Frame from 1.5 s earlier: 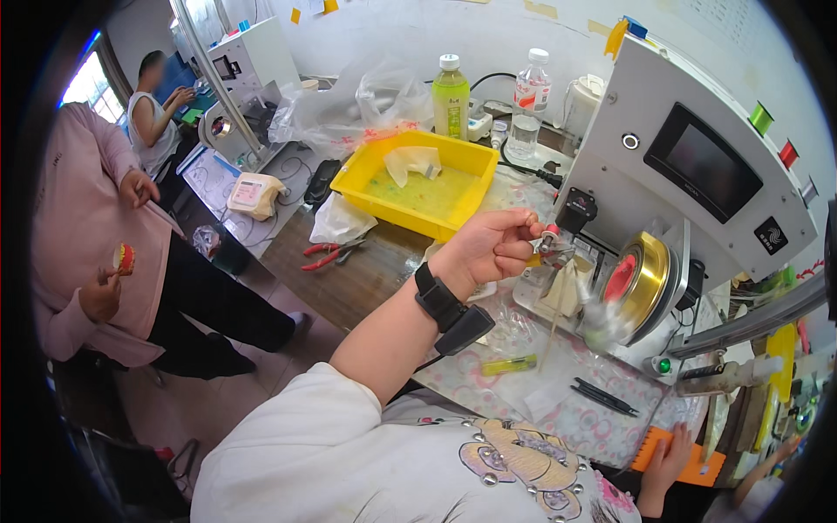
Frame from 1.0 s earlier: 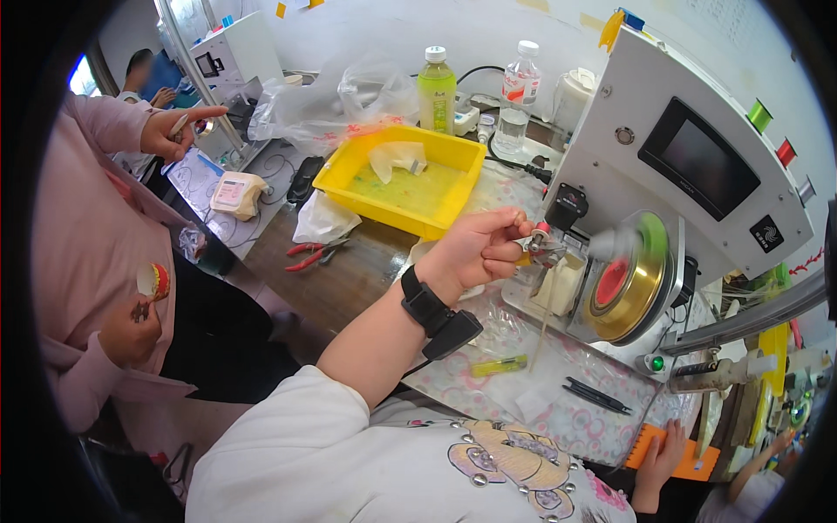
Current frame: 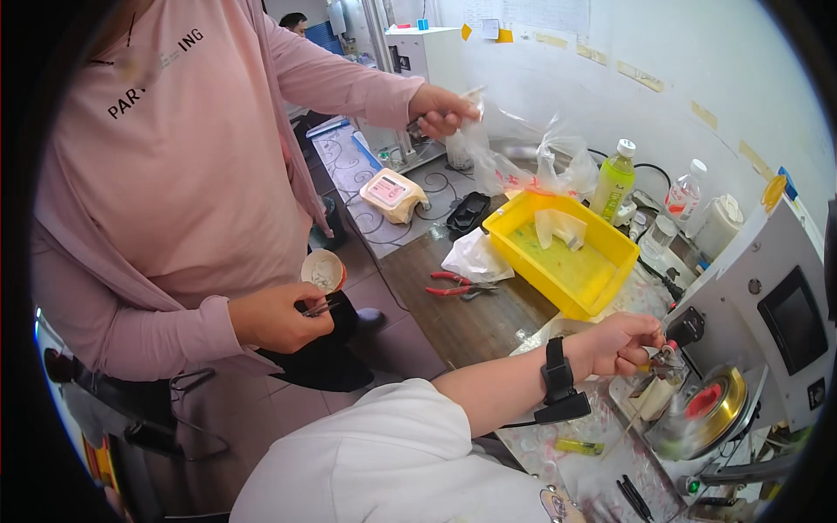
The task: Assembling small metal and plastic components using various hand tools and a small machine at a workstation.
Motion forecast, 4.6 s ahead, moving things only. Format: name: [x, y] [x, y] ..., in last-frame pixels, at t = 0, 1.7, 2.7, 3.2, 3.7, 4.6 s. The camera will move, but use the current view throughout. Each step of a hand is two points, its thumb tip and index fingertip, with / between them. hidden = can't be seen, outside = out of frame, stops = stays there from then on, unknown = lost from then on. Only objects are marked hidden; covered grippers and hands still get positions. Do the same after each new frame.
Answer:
left hand: [655, 335]/[656, 336] [499, 160]/[476, 161] [446, 155]/[449, 160] [416, 225]/[415, 211] [484, 330]/[486, 326] [507, 339]/[511, 330]

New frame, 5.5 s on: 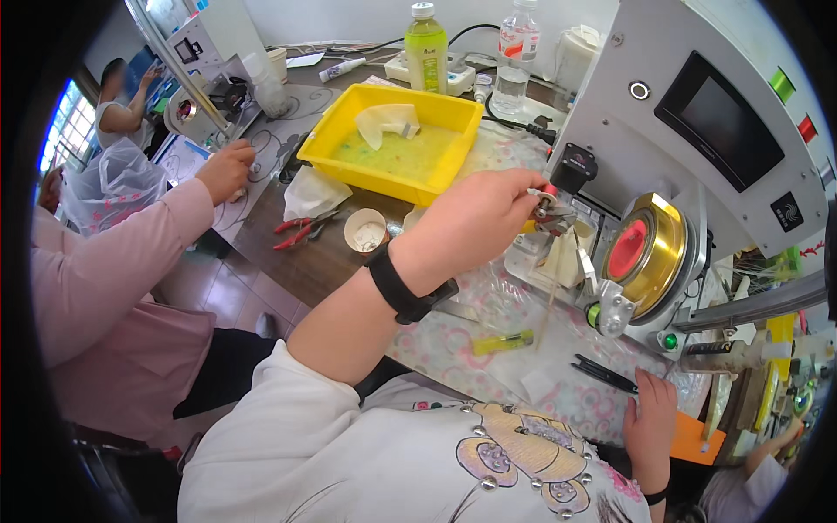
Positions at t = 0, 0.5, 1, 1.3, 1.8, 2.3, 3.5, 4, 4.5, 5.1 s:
black thread snips: [605, 374] [598, 371] [602, 377] [677, 404] [770, 408] [624, 183] [628, 195] [627, 191] [620, 184] [671, 397]
left hand: [533, 197]/[539, 185] [527, 209]/[526, 204] [528, 201]/[527, 201] [549, 211]/[552, 212] [539, 272]/[556, 267] [559, 274]/[574, 264] [554, 273]/[570, 261] [559, 269]/[571, 261] [554, 267]/[568, 261] [490, 159]/[495, 155]
right hand: [639, 402]/[644, 377] [625, 396]/[624, 373] [621, 395]/[625, 380] [660, 403]/[670, 394] [779, 423]/[778, 419] [617, 216]/[636, 175] [350, 73]/[366, 27] [353, 71]/[371, 25] [342, 74]/[360, 25] [624, 430]/[648, 417]

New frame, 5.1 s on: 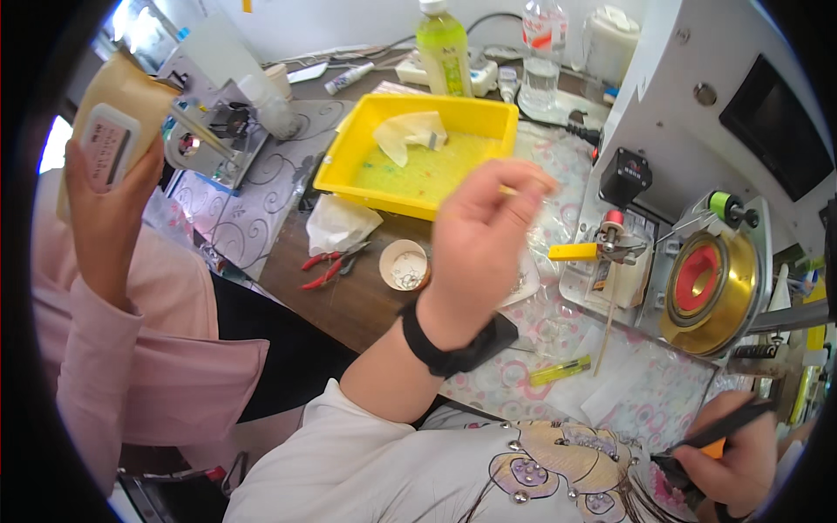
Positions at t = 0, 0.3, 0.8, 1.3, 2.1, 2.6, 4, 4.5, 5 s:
black thread snips: [722, 426] [668, 395] [661, 384] stops
left hand: [540, 190]/[545, 184] [407, 63]/[403, 60] [439, 111]/[422, 113] [430, 123]/[421, 86] [489, 169]/[477, 152] [570, 210]/[585, 165] [577, 258]/[577, 238] [606, 234]/[596, 196] [631, 244]/[632, 241]
right hand: [677, 460]/[700, 445] [683, 415]/[688, 408] [686, 391]/[687, 385] [678, 416]/[691, 382] unknown

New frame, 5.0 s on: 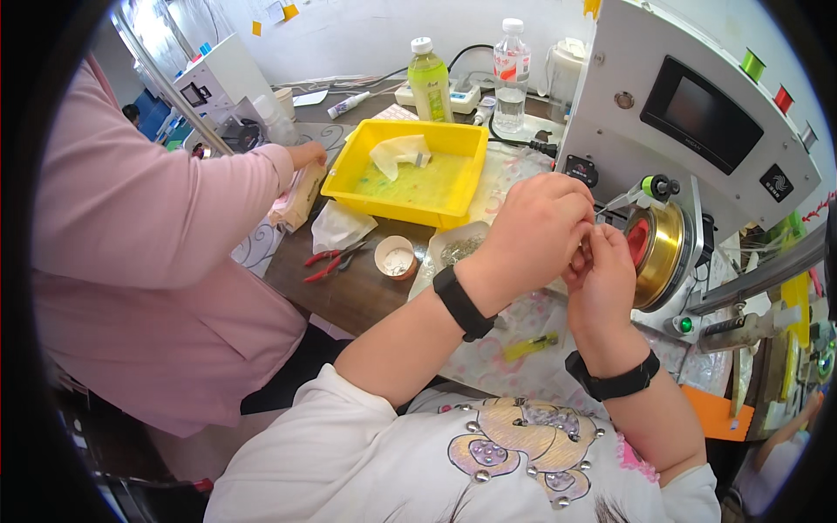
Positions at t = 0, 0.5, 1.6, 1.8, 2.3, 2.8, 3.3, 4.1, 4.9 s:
small glue bottle with teal nozzle: hidden hidden [816, 368] hidden hidden [739, 299] [714, 249] [702, 252] [687, 251]
left hand: [581, 224]/[581, 220] [541, 247]/[551, 245] [554, 248]/[555, 243] [562, 253]/[568, 249] [568, 252]/[570, 250] [579, 256]/[579, 252] stops
right hand: [595, 228]/[586, 232] [657, 389]/[672, 343] [809, 356]/[813, 353] unknown

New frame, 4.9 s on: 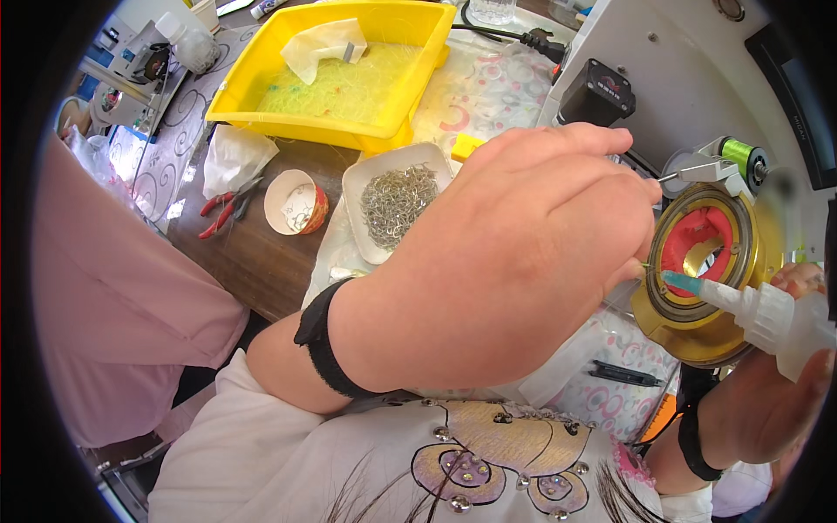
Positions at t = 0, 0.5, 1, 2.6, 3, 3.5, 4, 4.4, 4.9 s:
black thread snips: [624, 374] [624, 374] [624, 374] [754, 466] [729, 431] [683, 405] [678, 397] [696, 418] [711, 482]
small glue bottle with teal nozzle: [785, 324] hidden [769, 444] hidden hidden hidden hidden hidden hidden
left hand: [601, 259]/[610, 249] [594, 252]/[605, 248] [555, 207]/[560, 209] [594, 255]/[605, 251] [593, 259]/[608, 252] [588, 262]/[607, 256] [588, 265]/[605, 256] [594, 265]/[613, 258] [618, 248]/[633, 233]

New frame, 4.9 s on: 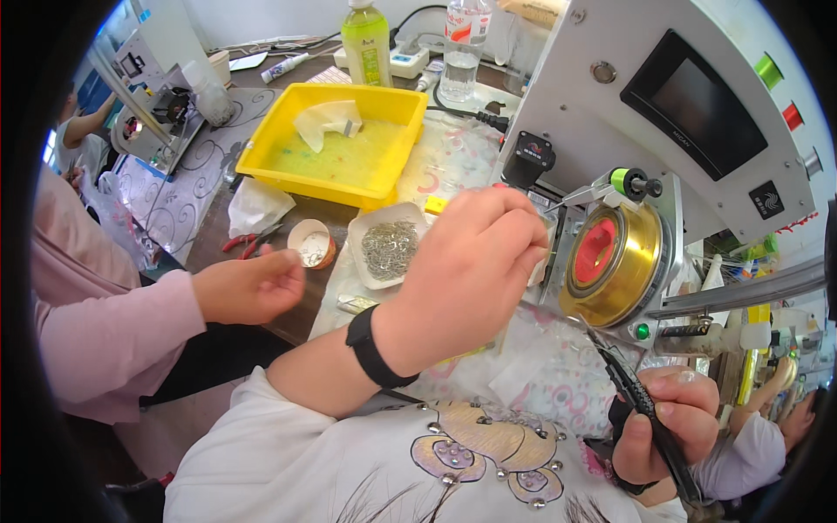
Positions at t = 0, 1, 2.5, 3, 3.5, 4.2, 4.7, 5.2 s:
black thread snips: [641, 403] [630, 426] [648, 306] [667, 302] [652, 292] [606, 287] [603, 291] [615, 297]
left hand: [526, 255]/[531, 243] [563, 223]/[563, 226] [513, 275]/[520, 266] stops
right hand: [630, 420]/[664, 404] [624, 421]/[635, 421] [653, 367]/[676, 328] [699, 357]/[717, 323] [677, 336]/[706, 314] [630, 334]/[664, 309] [666, 353]/[653, 310] [637, 337]/[674, 324]

